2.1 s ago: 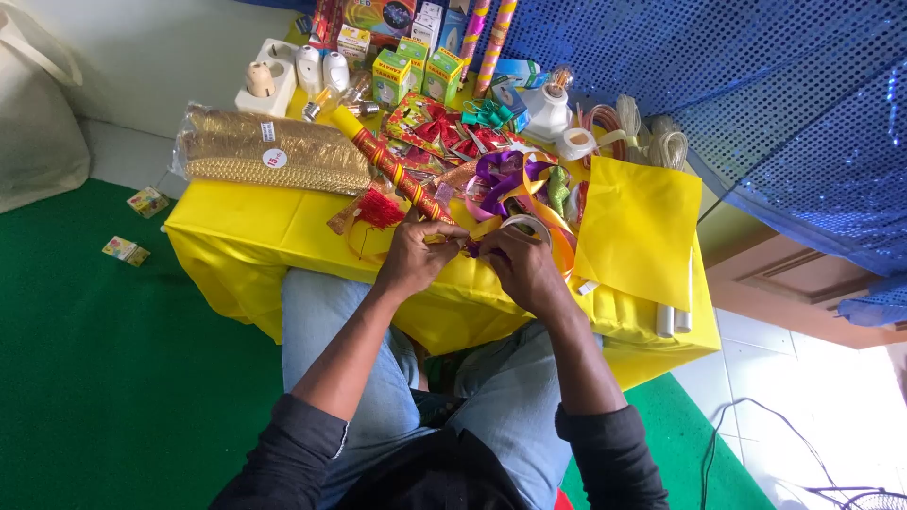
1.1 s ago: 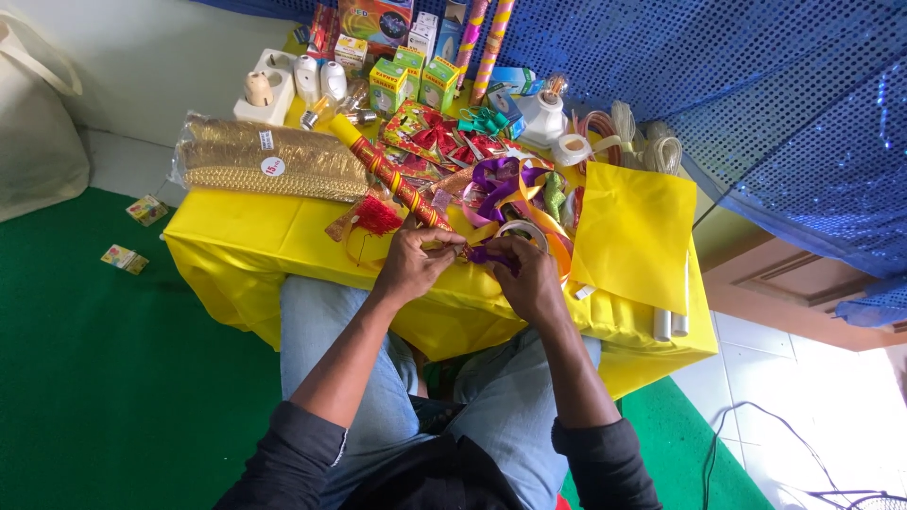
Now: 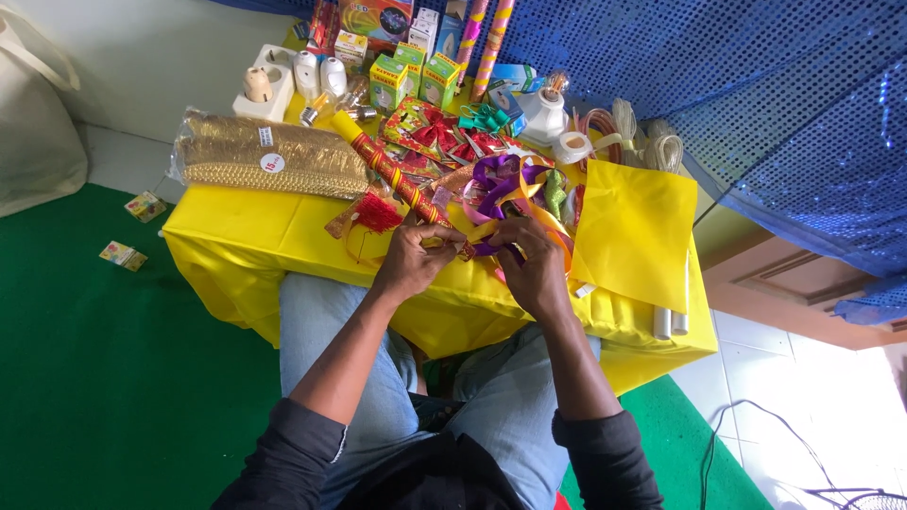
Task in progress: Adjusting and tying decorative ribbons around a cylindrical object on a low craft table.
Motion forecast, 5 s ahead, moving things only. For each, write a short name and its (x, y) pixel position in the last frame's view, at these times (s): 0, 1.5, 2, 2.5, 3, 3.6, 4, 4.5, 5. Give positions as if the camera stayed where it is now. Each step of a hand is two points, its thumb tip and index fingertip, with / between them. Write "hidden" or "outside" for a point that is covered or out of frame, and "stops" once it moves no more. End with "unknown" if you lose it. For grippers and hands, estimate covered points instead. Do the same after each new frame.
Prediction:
purple satin ribbon: (490, 248) (496, 249) (487, 250) (483, 255) (481, 252) (474, 257) (473, 256) (480, 249) (480, 245)
right hand: (500, 245)/(489, 240) (507, 228)/(506, 225) (485, 253)/(484, 240) (483, 251)/(482, 241) (493, 243)/(483, 244) (488, 247)/(478, 249) (491, 246)/(475, 246) (488, 255)/(470, 258) (456, 268)/(467, 260)

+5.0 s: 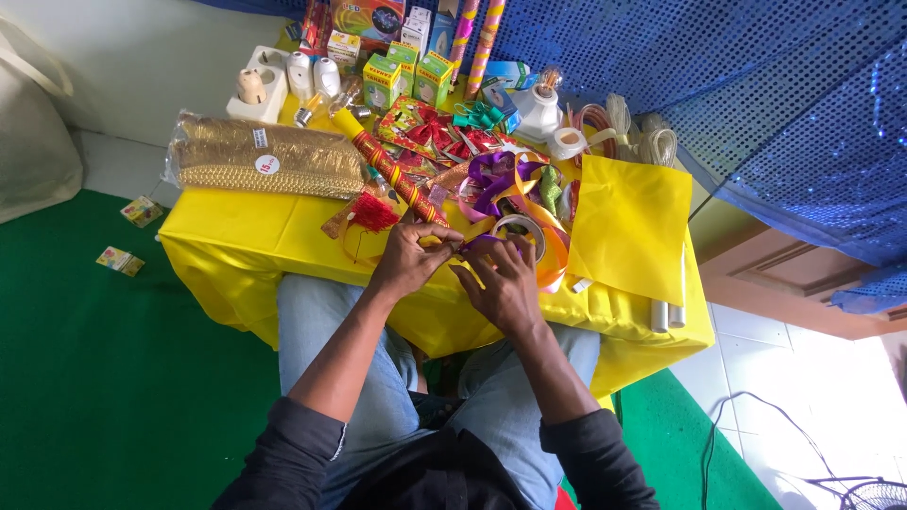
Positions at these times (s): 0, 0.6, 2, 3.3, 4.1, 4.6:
left hand: (456, 249)/(461, 241) (454, 251)/(461, 241) (454, 251)/(457, 243) (454, 252)/(451, 239) (452, 248)/(457, 237) (469, 247)/(479, 210)
right hand: (454, 266)/(464, 257) (465, 254)/(461, 253) (464, 245)/(465, 246) (468, 250)/(465, 244) (459, 255)/(468, 243) (473, 247)/(482, 233)

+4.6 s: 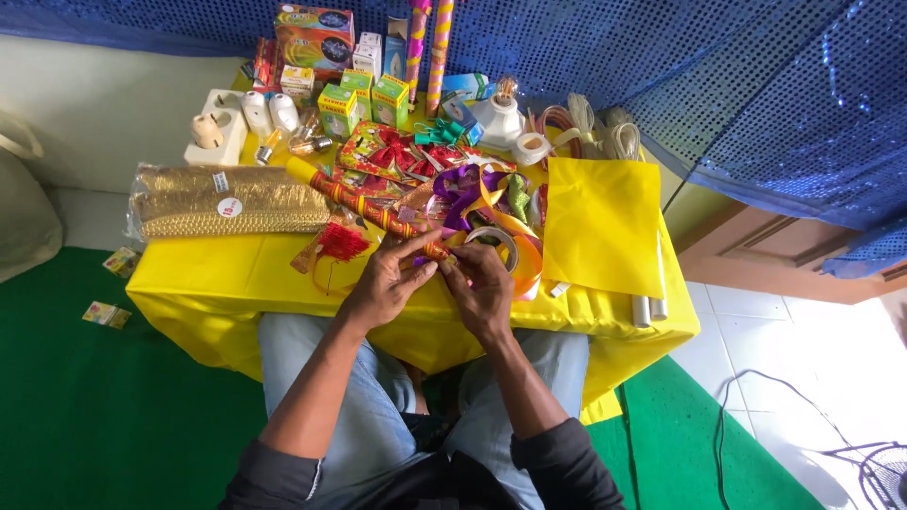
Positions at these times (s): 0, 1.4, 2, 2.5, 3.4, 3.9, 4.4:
red and yellow decorated tube: (371, 211) (379, 262) (378, 265) (372, 265) (375, 266) (375, 263) (380, 259)
purple satin ribbon: (429, 259) (469, 286) (467, 279) (464, 283) (469, 283) (468, 279) (468, 269)
left hand: (437, 267)/(443, 229) (445, 274)/(457, 256) (448, 276)/(456, 261) (448, 277)/(458, 260) (448, 279)/(457, 262) (448, 272)/(455, 260) (441, 263)/(448, 242)
right hand: (442, 265)/(451, 250) (453, 271)/(459, 258) (461, 267)/(456, 268) (463, 271)/(454, 270) (461, 274)/(460, 262) (470, 274)/(473, 261) (444, 305)/(443, 295)

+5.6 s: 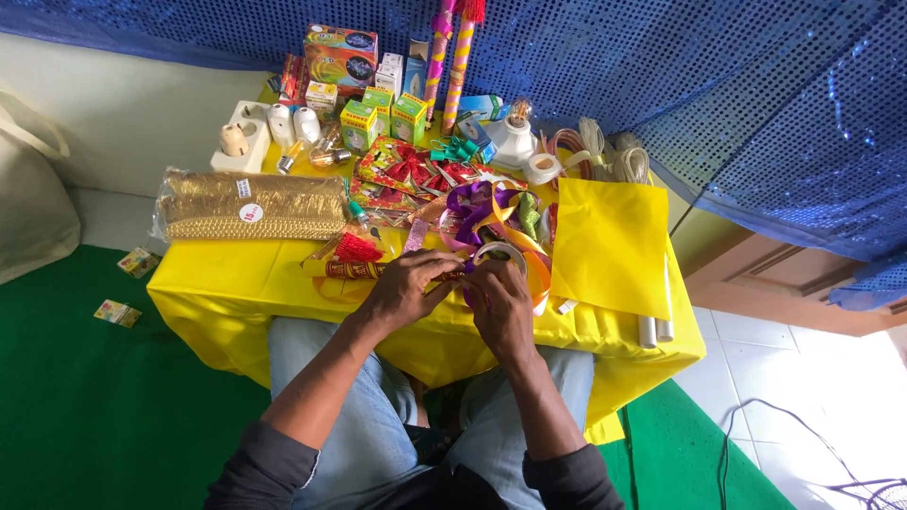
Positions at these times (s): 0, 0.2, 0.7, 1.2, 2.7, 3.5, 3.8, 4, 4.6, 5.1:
right hand: (470, 280)/(464, 278) (471, 283)/(462, 281) (477, 276)/(477, 266) (469, 285)/(474, 272) (468, 289)/(476, 260) (474, 287)/(475, 267) (479, 287)/(487, 257) (474, 287)/(489, 254) (476, 287)/(492, 257) (505, 272)/(502, 260)

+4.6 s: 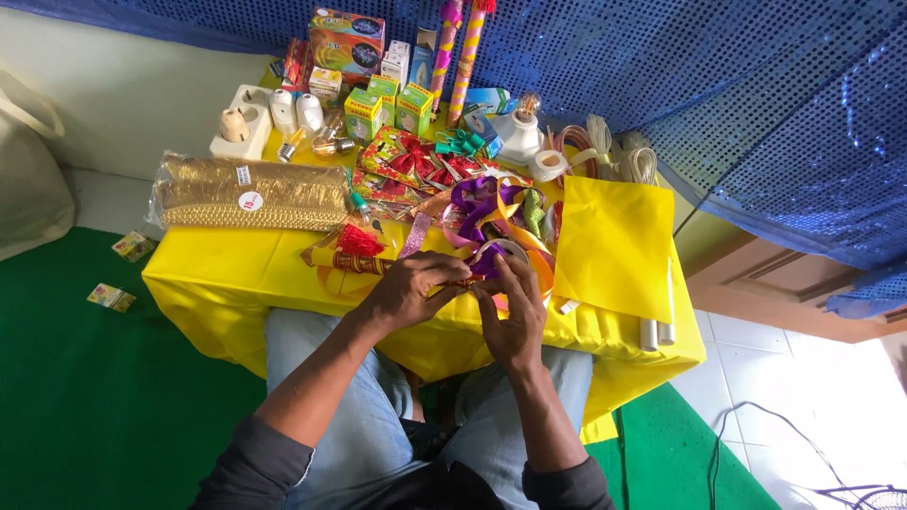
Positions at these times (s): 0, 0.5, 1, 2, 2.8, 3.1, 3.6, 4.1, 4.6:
right hand: (480, 285)/(497, 256) (510, 271)/(508, 259) (493, 277)/(493, 273) (490, 291)/(480, 285) (491, 290)/(480, 283) (491, 292)/(481, 283) (492, 293)/(478, 289) (500, 287)/(489, 281) (491, 289)/(486, 283)

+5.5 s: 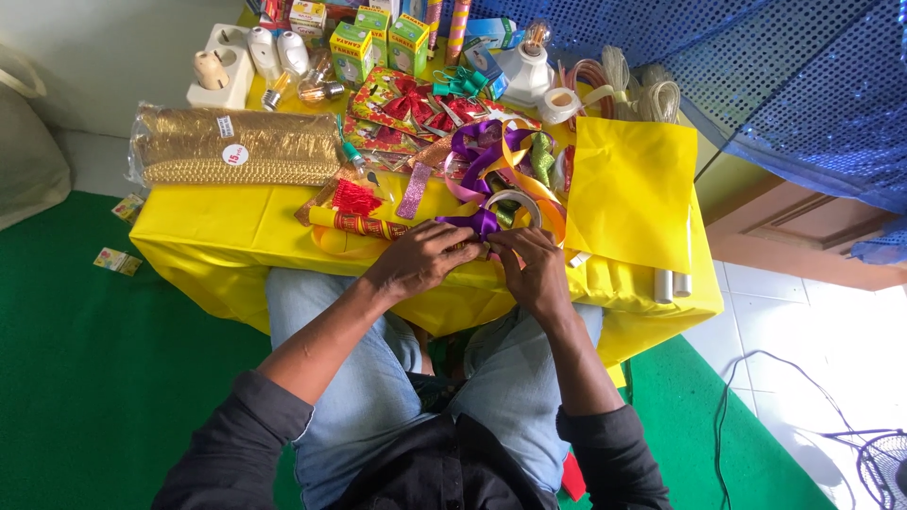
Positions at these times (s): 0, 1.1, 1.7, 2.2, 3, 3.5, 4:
red and yellow decorated tube: (393, 231) (413, 202) (428, 207) (427, 219) (394, 214) (397, 194) (401, 175)
purple satin ribbon: (479, 222) (470, 225) (504, 243) hidden hidden (503, 263) (507, 253)
left hand: (467, 253)/(480, 252) (464, 214)/(481, 193) (490, 222)/(507, 185) (499, 243)/(518, 206) (503, 254)/(515, 231) (506, 224)/(518, 203) (498, 195)/(514, 173)
right hand: (501, 242)/(484, 237) (493, 227)/(502, 196) (515, 209)/(509, 195) (525, 216)/(509, 203) (517, 237)/(510, 222) (519, 223)/(506, 217) (529, 219)/(535, 188)

